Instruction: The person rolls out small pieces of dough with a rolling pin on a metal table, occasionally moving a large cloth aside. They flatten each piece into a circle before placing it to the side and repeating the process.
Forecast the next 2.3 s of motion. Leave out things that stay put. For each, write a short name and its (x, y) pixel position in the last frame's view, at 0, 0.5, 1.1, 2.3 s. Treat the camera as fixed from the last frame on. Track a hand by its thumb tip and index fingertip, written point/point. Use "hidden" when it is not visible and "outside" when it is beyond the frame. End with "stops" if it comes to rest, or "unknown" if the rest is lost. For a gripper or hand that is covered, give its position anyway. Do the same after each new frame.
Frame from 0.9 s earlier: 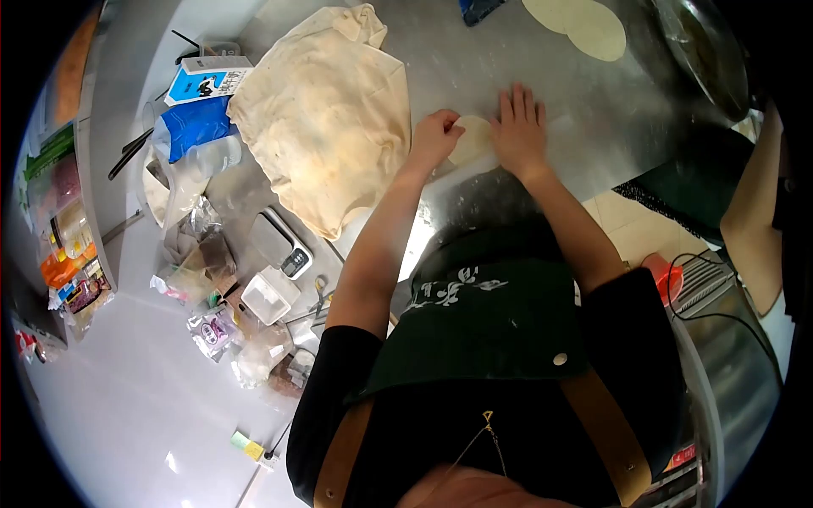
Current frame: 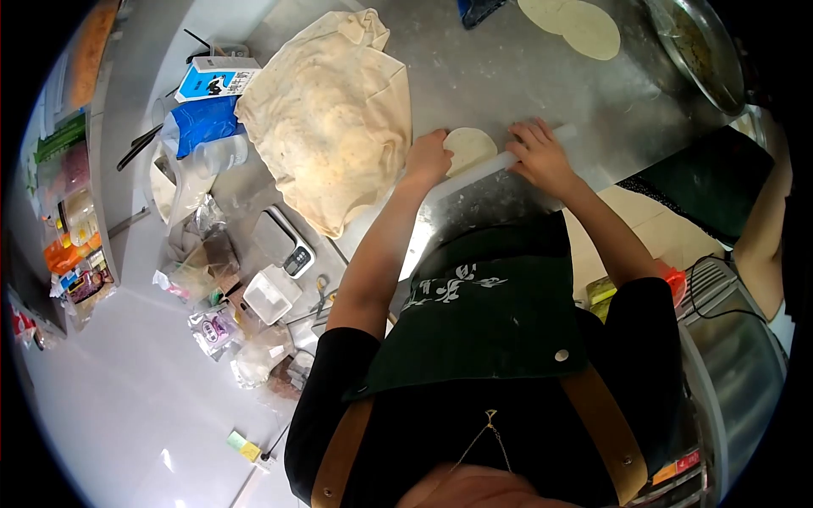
left hand: (449, 152)/(446, 139) (454, 139)/(452, 131) (460, 147)/(459, 137) (457, 135)/(455, 123)
right hand: (514, 166)/(513, 149) (487, 119)/(497, 91) (501, 167)/(504, 137) (496, 136)/(505, 110)

